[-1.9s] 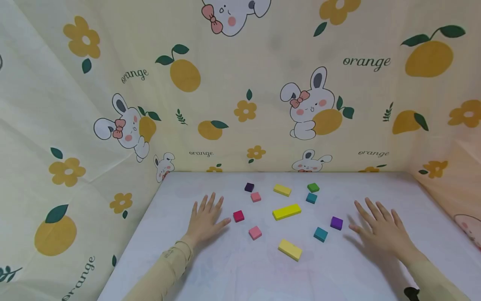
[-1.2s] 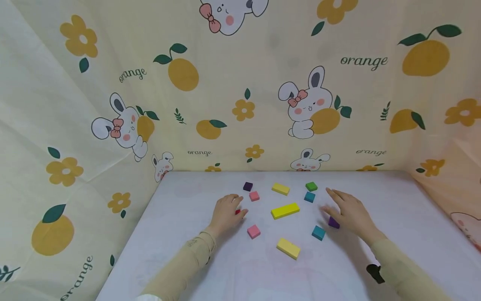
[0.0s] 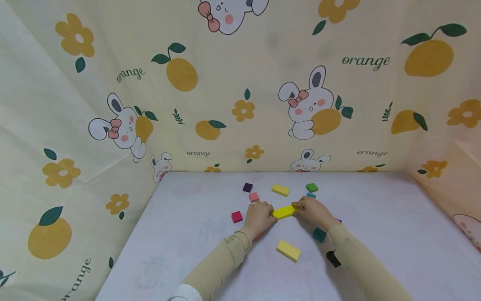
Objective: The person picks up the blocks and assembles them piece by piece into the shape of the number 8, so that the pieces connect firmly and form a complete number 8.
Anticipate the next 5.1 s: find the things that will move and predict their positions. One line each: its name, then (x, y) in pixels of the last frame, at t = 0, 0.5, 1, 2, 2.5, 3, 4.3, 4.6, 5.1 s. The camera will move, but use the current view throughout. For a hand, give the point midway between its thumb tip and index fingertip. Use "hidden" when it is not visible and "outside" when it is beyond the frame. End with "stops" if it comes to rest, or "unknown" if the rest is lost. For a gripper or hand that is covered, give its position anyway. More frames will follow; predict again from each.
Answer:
teal square block: (319, 235) (319, 235) (319, 235) (319, 235) (319, 235) (319, 236) (312, 226) (309, 223) (307, 221)
right hand: (297, 209) (297, 210) (299, 211) (299, 214) (303, 214) (320, 230) (319, 228) (317, 226) (314, 222)

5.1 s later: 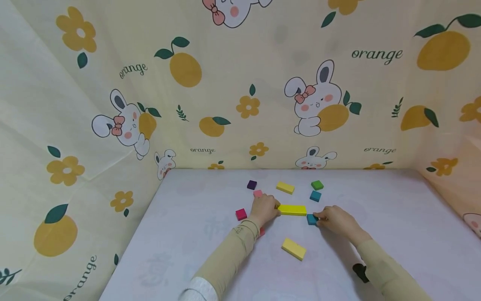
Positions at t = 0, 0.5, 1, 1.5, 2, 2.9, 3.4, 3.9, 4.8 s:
teal square block: (316, 196) (316, 196) (316, 196) (316, 196) (315, 195) (308, 201) stops
left hand: (285, 209) (285, 209) (285, 209) (285, 209) (284, 209) (285, 208) (285, 209) (282, 210) (266, 197)
right hand: (320, 221) (319, 220) (318, 220) (322, 204) (321, 197) (316, 202) stops

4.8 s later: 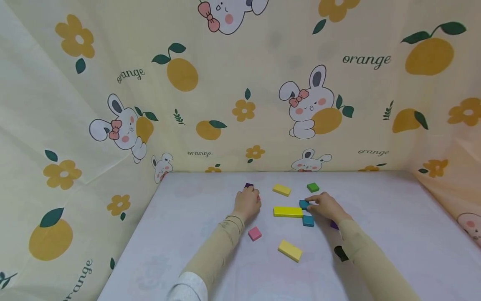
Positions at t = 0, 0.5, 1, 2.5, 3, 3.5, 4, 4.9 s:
pink square block: (258, 197) (256, 197) (258, 199) (269, 204) stops
left hand: (262, 199) (256, 196) (259, 199) (270, 203) (271, 203) (263, 217) (253, 235) (260, 230)

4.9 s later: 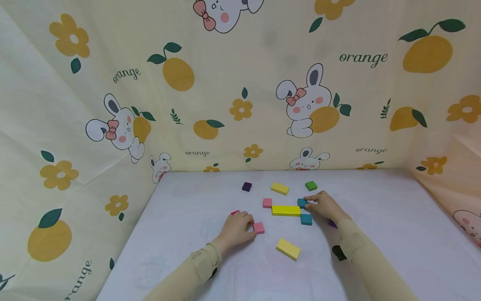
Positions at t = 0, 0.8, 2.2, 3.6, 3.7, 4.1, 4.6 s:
pink square block: (259, 228) (268, 220) stops
violet square block: (332, 223) (332, 223) (332, 223) (335, 222) (334, 224) (327, 231) (317, 232)
left hand: (258, 229) (268, 221) stops
right hand: (309, 203) (309, 203) (309, 201) (341, 224) (340, 226) (333, 233) (321, 236)

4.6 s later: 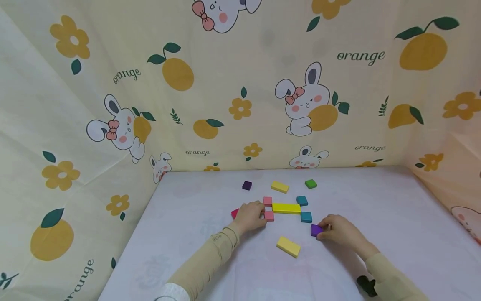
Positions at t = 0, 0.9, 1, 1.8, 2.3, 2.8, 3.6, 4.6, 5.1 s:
violet square block: (316, 230) (305, 228) (304, 228) stops
crimson square block: (234, 213) (234, 213) (234, 213) (234, 213) (234, 213) (237, 215) (240, 216) (260, 227) (271, 227)
left hand: (269, 217) (269, 216) (269, 217) (264, 213) (247, 210) (242, 212) (240, 219) (261, 229) (271, 230)
right hand: (321, 233) (310, 234) stops

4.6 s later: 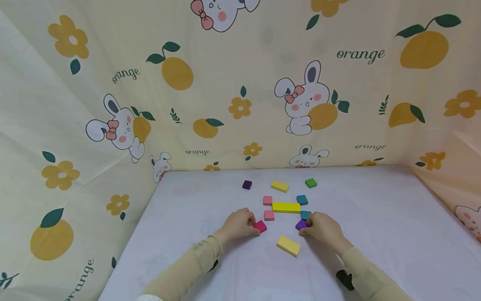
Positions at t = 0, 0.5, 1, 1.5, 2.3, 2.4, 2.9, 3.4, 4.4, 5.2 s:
crimson square block: (260, 227) (271, 227) (274, 225) stops
pale yellow rectangular block: (289, 246) (289, 246) (289, 246) (289, 246) (289, 246) (289, 246) (287, 245) (287, 237) (288, 232) (289, 233)
left hand: (261, 229) (271, 230) stops
right hand: (308, 232) (308, 232) (308, 233) (307, 232) (308, 230) (307, 229) (291, 244) (292, 237) (293, 233) (306, 211)

